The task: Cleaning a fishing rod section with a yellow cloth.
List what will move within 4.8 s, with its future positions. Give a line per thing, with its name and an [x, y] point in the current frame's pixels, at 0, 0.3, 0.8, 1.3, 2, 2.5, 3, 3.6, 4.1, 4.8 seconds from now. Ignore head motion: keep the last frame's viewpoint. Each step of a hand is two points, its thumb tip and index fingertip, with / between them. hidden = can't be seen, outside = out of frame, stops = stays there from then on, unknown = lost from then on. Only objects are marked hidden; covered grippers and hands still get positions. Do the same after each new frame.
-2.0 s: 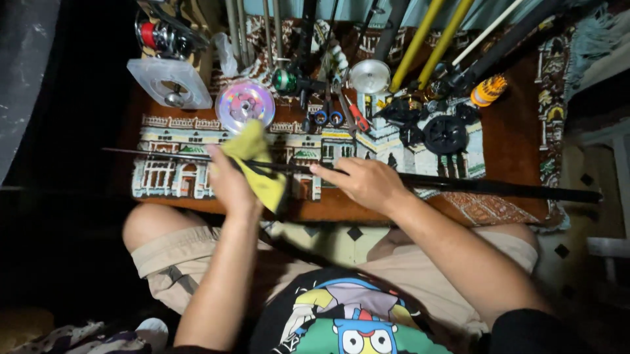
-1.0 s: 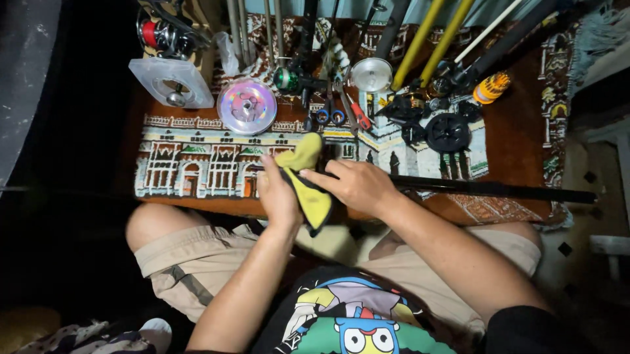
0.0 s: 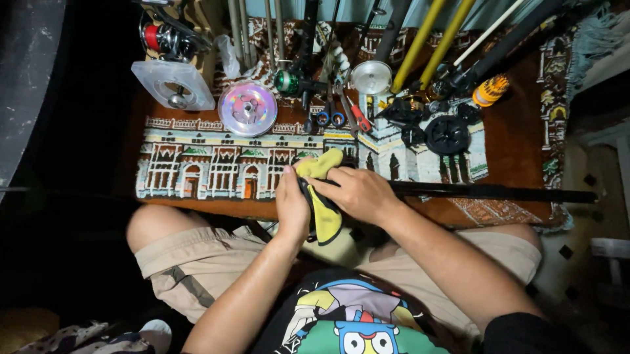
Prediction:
yellow cloth: [323, 197] [326, 199] [311, 187] [261, 173] [302, 186] [291, 182] [310, 187] [269, 168] [279, 174] [311, 184]
left hand: [289, 165]/[310, 158] [304, 165]/[311, 156] [286, 163]/[286, 156] [236, 152]/[246, 152] [278, 157]/[280, 158] [266, 152]/[274, 150] [275, 160]/[283, 162] [242, 147]/[252, 148] [240, 154]/[251, 154] [290, 159]/[292, 161]
right hand: [325, 189]/[308, 181] [330, 182]/[318, 168] [324, 181]/[314, 174] [331, 182]/[313, 174] [329, 186]/[307, 176] [328, 186]/[309, 174] [328, 188]/[308, 179] [346, 179]/[324, 171] [339, 182]/[316, 175] [328, 190]/[315, 181]

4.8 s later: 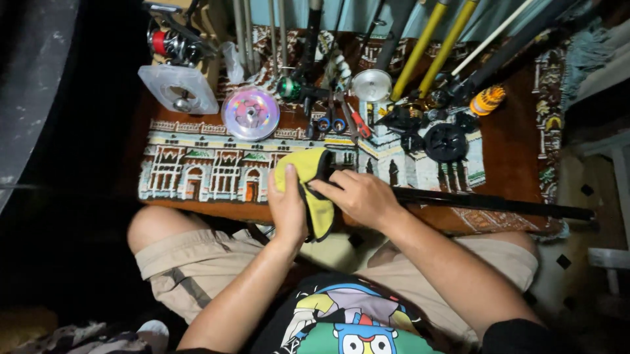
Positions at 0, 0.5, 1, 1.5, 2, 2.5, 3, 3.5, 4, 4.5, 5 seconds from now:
yellow cloth: [310, 189] [303, 188] [323, 198] [296, 188] [245, 168] [293, 180] [295, 178] [303, 178] [275, 177] [299, 185] [324, 199]
left hand: [289, 164]/[291, 166] [281, 167]/[278, 165] [298, 171]/[311, 174] [270, 162]/[278, 165] [215, 149]/[230, 153] [259, 158]/[268, 162] [267, 158]/[278, 166] [280, 154]/[286, 159] [248, 157]/[264, 167] [273, 158]/[285, 164] [300, 175]/[313, 174]
right hand: [327, 195]/[314, 185] [327, 188]/[309, 178] [328, 190]/[307, 177] [329, 188]/[309, 176] [336, 187]/[316, 177] [327, 189]/[307, 178] [336, 186]/[313, 178] [338, 186]/[313, 177] [338, 188]/[316, 180] [334, 188]/[314, 178] [327, 196]/[310, 184]

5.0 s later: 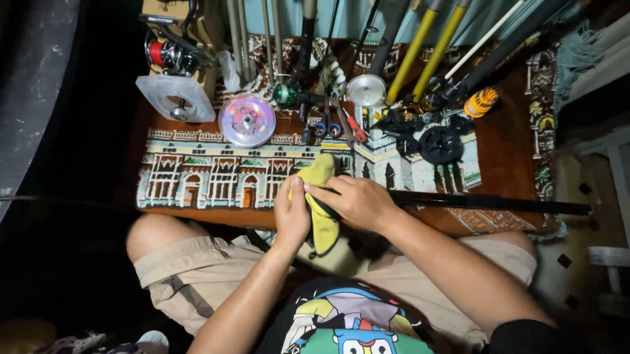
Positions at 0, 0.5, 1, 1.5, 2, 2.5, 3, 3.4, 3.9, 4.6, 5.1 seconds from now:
yellow cloth: [321, 203] [285, 182] [266, 189] [281, 198] [269, 189] [304, 200] [314, 206] [313, 201] [279, 185] [272, 183] [264, 188]
left hand: [297, 180]/[309, 178] [257, 169]/[262, 169] [242, 169]/[245, 170] [247, 176]/[255, 176] [234, 167]/[254, 172] [262, 176]/[278, 179] [283, 183]/[292, 181] [283, 173]/[286, 176] [247, 169]/[263, 174] [236, 168]/[255, 177] [234, 169]/[252, 179]
right hand: [324, 200]/[306, 188] [332, 193]/[312, 183] [339, 193]/[317, 183] [335, 197]/[312, 189] [335, 193]/[314, 185] [326, 195]/[304, 186] [328, 198]/[306, 190] [324, 198]/[306, 190] [327, 193]/[308, 185] stops

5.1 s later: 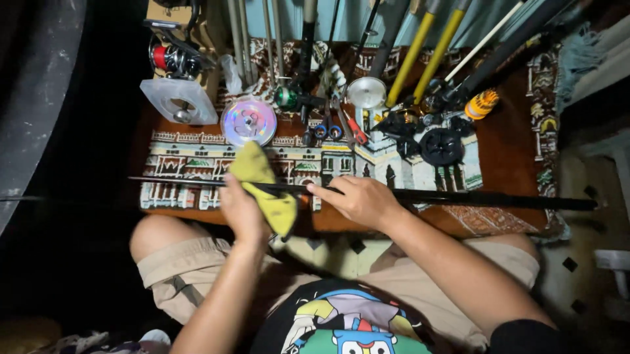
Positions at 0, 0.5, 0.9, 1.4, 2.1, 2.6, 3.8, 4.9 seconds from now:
yellow cloth: [265, 189] [306, 201] [320, 209] [290, 194] [308, 199] [288, 186] [308, 200] [319, 207]
left hand: [235, 170]/[253, 180] [275, 184]/[279, 179] [295, 184]/[301, 179] [261, 171]/[264, 172] [276, 175]/[273, 177] [257, 176]/[268, 179] [286, 181]/[288, 171] [296, 198]/[303, 173]

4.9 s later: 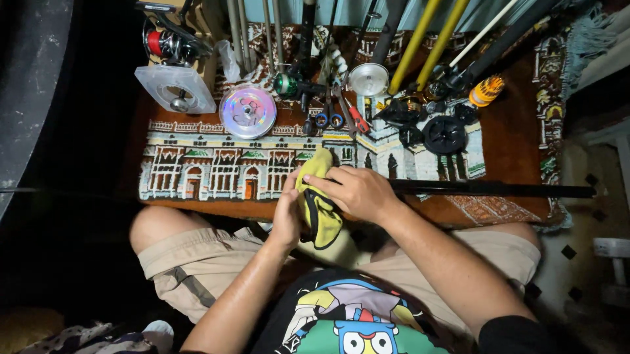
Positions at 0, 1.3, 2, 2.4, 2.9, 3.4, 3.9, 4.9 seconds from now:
yellow cloth: [320, 199] [282, 179] [288, 180] [284, 178] [273, 178] [313, 192] [305, 189] [287, 184]
left hand: [297, 190]/[304, 165] [247, 162]/[259, 167] [258, 160]/[268, 170] [249, 161]/[259, 173] [242, 159]/[257, 168] [284, 172]/[293, 172] [270, 168]/[274, 168] [253, 166]/[263, 170]

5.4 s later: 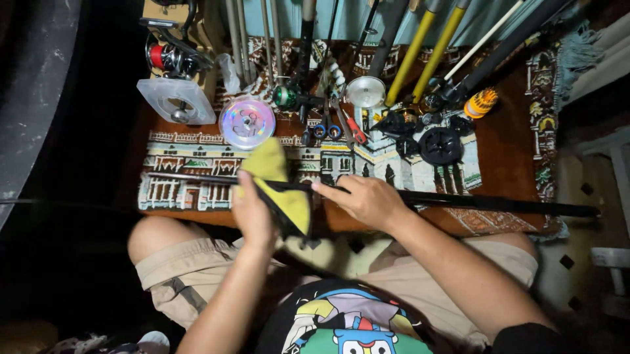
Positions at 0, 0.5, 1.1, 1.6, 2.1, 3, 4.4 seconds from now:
yellow cloth: [278, 186] [279, 190] [295, 200] [259, 188] [313, 199] [293, 196] [280, 188]
left hand: [249, 177]/[259, 181] [246, 174]/[262, 183] [266, 181]/[276, 178] [235, 168]/[237, 164] [283, 175]/[285, 178] [261, 174]/[272, 182] [250, 171]/[260, 171]

